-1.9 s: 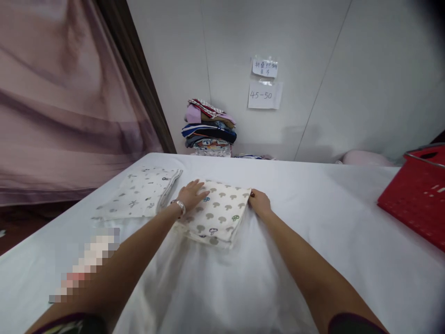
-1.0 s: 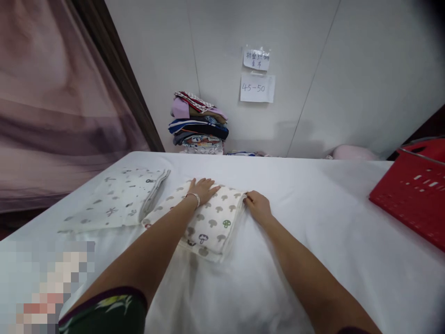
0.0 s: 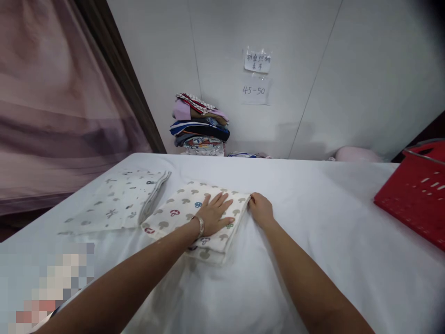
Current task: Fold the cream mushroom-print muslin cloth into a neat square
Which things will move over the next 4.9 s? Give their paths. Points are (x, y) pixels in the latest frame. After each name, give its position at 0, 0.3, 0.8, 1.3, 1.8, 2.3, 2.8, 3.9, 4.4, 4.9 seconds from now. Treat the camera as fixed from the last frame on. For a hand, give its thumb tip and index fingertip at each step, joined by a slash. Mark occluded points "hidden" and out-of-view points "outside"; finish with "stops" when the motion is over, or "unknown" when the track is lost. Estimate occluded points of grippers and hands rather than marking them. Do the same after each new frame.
left hand: (232, 218)/(232, 200) (236, 227)/(237, 206) (233, 239)/(236, 217) (230, 258)/(232, 231) (204, 267)/(213, 251) (205, 266)/(215, 250) (210, 271)/(215, 250) (213, 266)/(223, 252) (213, 263)/(221, 249) (215, 268)/(223, 245)
right hand: (251, 199)/(249, 200) (251, 200)/(247, 192) (248, 202)/(243, 190) (231, 216)/(229, 206) (225, 261)/(215, 255) (236, 262)/(230, 263) (242, 261)/(240, 253) (228, 270)/(233, 262) (228, 271)/(231, 263) (248, 240)/(246, 240)

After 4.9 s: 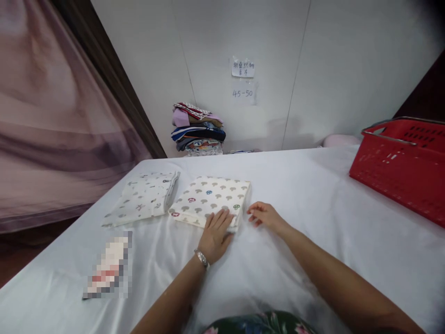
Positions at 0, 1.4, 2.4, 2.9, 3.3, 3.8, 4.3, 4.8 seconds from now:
cream mushroom-print muslin cloth: (211, 199) (213, 202) (213, 202) (215, 203) (213, 206) (215, 207) (232, 213) (230, 213)
left hand: (229, 233)/(233, 216) (180, 214)/(187, 207) (179, 224)/(187, 211) (184, 222)/(189, 215) (178, 210)/(176, 207) (183, 210)/(183, 214) (204, 231)/(207, 234) (210, 236)/(207, 235)
right hand: (251, 210)/(250, 211) (211, 221)/(210, 221) (213, 227)/(211, 228) (209, 220)/(207, 210) (228, 198)/(228, 193) (238, 196)/(245, 183) (246, 192)/(246, 181) (216, 218)/(215, 206)

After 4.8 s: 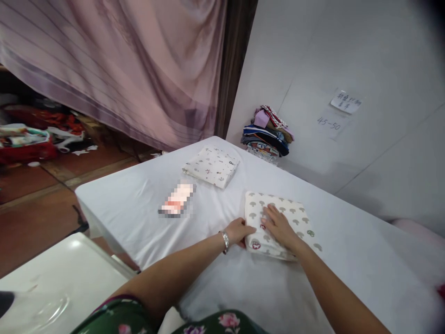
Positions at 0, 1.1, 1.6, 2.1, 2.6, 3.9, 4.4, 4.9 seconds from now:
left hand: (256, 230)/(250, 227) (240, 199)/(240, 193) (247, 193)/(250, 190) (244, 187)/(245, 186) (263, 218)/(262, 205) (253, 240)/(271, 236) (257, 226)/(275, 214) (257, 245)/(274, 234)
right hand: (263, 219)/(264, 207) (281, 231)/(281, 221) (280, 231)/(280, 221) (279, 230)/(279, 220) (292, 226)/(294, 217) (304, 261)/(294, 239) (305, 254)/(295, 230) (312, 246)/(304, 230)

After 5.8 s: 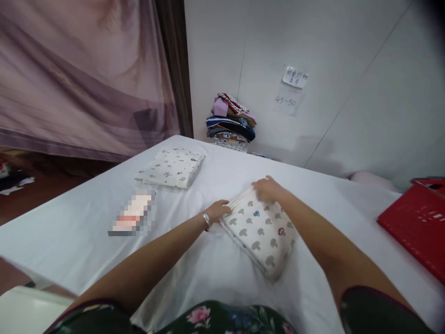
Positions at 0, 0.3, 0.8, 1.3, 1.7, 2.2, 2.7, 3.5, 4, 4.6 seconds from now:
right hand: (262, 193)/(252, 186) (264, 192)/(256, 180) (265, 188)/(263, 183) (264, 185)/(263, 185) (263, 183)/(264, 184) (261, 188)/(256, 180) (261, 189)/(260, 187) (258, 185)/(260, 175) (247, 191)/(249, 183) (241, 204)/(244, 191)

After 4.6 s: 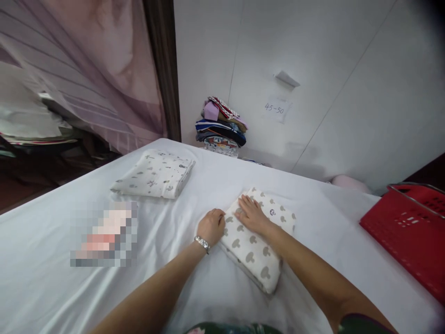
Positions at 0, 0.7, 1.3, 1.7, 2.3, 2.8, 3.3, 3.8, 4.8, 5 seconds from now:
left hand: (222, 218)/(224, 217) (221, 218)/(225, 217) (222, 218)/(226, 217) (226, 218)/(223, 220) (222, 218)/(221, 223) (222, 220)/(227, 211) (239, 234)/(240, 223) (239, 233)/(241, 224) (227, 218)/(225, 209) (226, 217)/(223, 208)
right hand: (236, 215)/(238, 200) (259, 198)/(253, 194) (252, 197)/(248, 196) (251, 193)/(249, 194) (245, 194)/(246, 189) (242, 198)/(242, 197) (245, 196)/(245, 191) (245, 197)/(246, 191) (287, 234)/(298, 229) (282, 230)/(295, 226)

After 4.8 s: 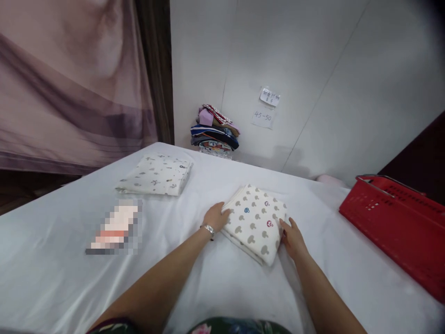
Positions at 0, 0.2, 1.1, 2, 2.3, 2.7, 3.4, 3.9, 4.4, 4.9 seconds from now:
cream mushroom-print muslin cloth: (254, 222) (254, 222) (256, 212) stops
left hand: (228, 210)/(225, 203) (227, 209)/(223, 203) (237, 216)/(232, 208) (236, 236)/(239, 230) (241, 232)/(238, 227) (240, 201)/(235, 204) (232, 199)/(231, 202) (236, 193)/(233, 196) (240, 189)/(232, 191) (236, 188)/(231, 191)
right hand: (280, 220)/(289, 217) (276, 217)/(286, 215) (279, 230)/(277, 221) (286, 239)/(278, 225) (284, 241)/(275, 228) (283, 242)/(274, 228) (275, 243)/(272, 226) stops

